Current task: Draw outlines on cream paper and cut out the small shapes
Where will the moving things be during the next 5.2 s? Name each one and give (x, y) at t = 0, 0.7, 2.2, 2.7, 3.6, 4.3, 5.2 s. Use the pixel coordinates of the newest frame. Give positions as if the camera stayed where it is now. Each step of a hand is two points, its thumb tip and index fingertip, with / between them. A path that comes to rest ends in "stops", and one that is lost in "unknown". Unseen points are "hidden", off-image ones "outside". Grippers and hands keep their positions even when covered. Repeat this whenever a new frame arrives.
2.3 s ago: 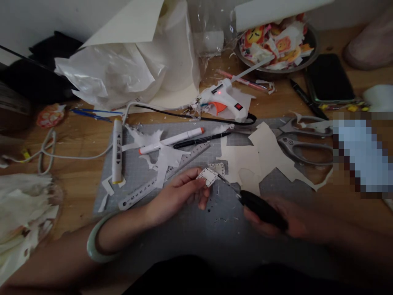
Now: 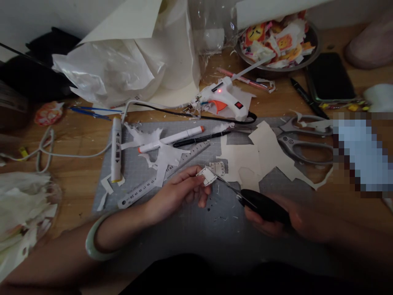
small cream paper cutout with black outlines: (207, 175) (207, 175) (212, 183) (212, 183) (209, 178) (207, 176) (202, 176)
left hand: (208, 177)/(207, 187) (207, 175)/(205, 185) (215, 192)/(216, 202) (214, 191)/(216, 201) (210, 181)/(212, 192) (204, 176)/(206, 187) (201, 168)/(201, 182)
right hand: (289, 221)/(260, 225) (298, 222)/(262, 228) (292, 227)/(257, 232) (263, 213)/(259, 233) (271, 211)/(260, 228) (259, 197)/(261, 229) (259, 201)/(263, 234)

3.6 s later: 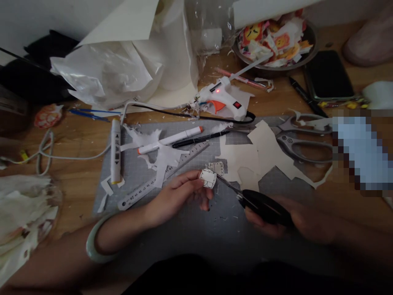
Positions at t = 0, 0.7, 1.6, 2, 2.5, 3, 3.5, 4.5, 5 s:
black-handled scissors: (249, 198) (250, 198) (250, 203) (249, 200) (249, 208) (250, 198) (250, 202) (250, 201) (251, 197)
left hand: (209, 181)/(212, 193) (204, 176)/(206, 187) (200, 168)/(200, 182) (204, 175)/(203, 185) (211, 185)/(209, 193) (212, 186)/(210, 197) (215, 189)/(211, 199) (212, 186)/(210, 197) (210, 177)/(211, 194)
right hand: (270, 211)/(260, 228) (258, 196)/(261, 228) (259, 200)/(262, 234) (263, 207)/(261, 230) (265, 228)/(246, 247) (266, 200)/(266, 225) (261, 202)/(263, 227) (260, 199)/(264, 227) (260, 193)/(266, 223)

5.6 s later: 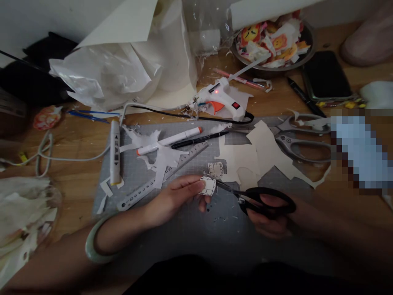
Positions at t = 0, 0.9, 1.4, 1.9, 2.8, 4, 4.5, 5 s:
black-handled scissors: (250, 198) (249, 202) (245, 204) stops
left hand: (210, 182)/(209, 200) (214, 187)/(210, 202) (216, 187)/(212, 206) (215, 187)/(213, 204) (209, 179)/(210, 196) (204, 180)/(202, 201) (203, 179)/(201, 199) (202, 175)/(202, 194)
right hand: (258, 193)/(265, 223) (257, 200)/(263, 228) (250, 203)/(256, 229) (244, 202)/(254, 228) (245, 205)/(254, 227) (245, 206)/(258, 228) stops

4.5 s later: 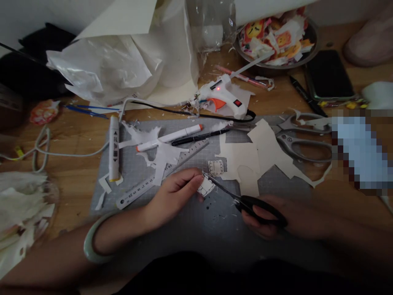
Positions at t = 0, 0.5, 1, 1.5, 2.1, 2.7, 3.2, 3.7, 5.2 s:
left hand: (203, 177)/(201, 196) (202, 173)/(202, 192) (205, 178)/(204, 193) (206, 175)/(204, 190) (209, 177)/(205, 193) (211, 183)/(205, 198) (210, 184)/(203, 200) (207, 179)/(204, 195) (213, 193)/(212, 208)
right hand: (246, 204)/(257, 227) (245, 207)/(259, 228) (245, 200)/(258, 223) (253, 202)/(260, 224) (260, 199)/(265, 223) (260, 201)/(264, 225) (256, 204)/(264, 225) (257, 199)/(265, 223) (250, 204)/(256, 229)

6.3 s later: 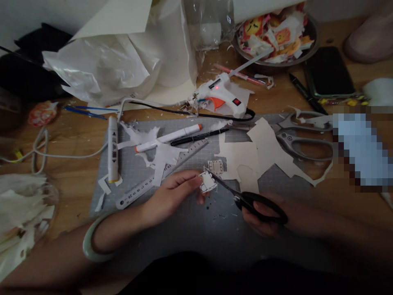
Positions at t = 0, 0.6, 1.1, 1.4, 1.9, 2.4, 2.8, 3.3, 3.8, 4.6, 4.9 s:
black-handled scissors: (244, 200) (244, 198) (253, 187) (248, 209) stops
small cream paper cutout with black outlines: (208, 182) (204, 181) (203, 175) (202, 174) (210, 183) (211, 183) (209, 184) (206, 178) (209, 184) (207, 183) (210, 186)
left hand: (207, 178)/(207, 194) (203, 174)/(202, 189) (208, 179)/(201, 178) (208, 178)/(200, 178) (213, 191)/(208, 197) (210, 187)/(209, 202) (210, 191)/(207, 206) (211, 184)/(207, 200) (213, 194)/(210, 206) (210, 184)/(204, 204) (210, 187)/(206, 206)
right hand: (249, 201)/(258, 225) (250, 200)/(260, 221) (269, 174)/(263, 218) (261, 217)/(256, 234) (254, 227)/(252, 233) (250, 218)/(252, 231) (256, 212)/(252, 228) (260, 220)/(254, 231) (251, 218)/(254, 232) stops

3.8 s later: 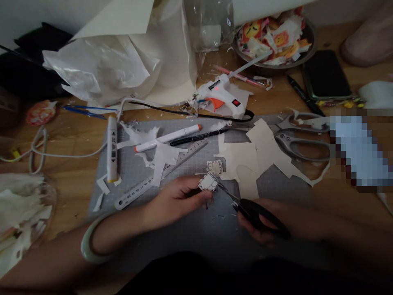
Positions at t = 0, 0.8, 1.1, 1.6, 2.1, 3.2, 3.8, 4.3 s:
small cream paper cutout with black outlines: (208, 184) (207, 183) (209, 186) (209, 187) (209, 186) (208, 185) (215, 188) (214, 188)
left hand: (212, 194)/(209, 205) (209, 184)/(203, 204) (209, 187)/(205, 206) (209, 191)/(204, 208) (209, 190)/(206, 207) (205, 178)/(201, 196) (214, 196)/(212, 205) (211, 193)/(207, 206)
right hand: (249, 218)/(252, 231) (248, 216)/(253, 230) (249, 217)/(253, 230) (249, 225)/(252, 229) (247, 213)/(253, 229) (252, 214)/(261, 228) (253, 211)/(257, 232) (252, 213)/(260, 230)

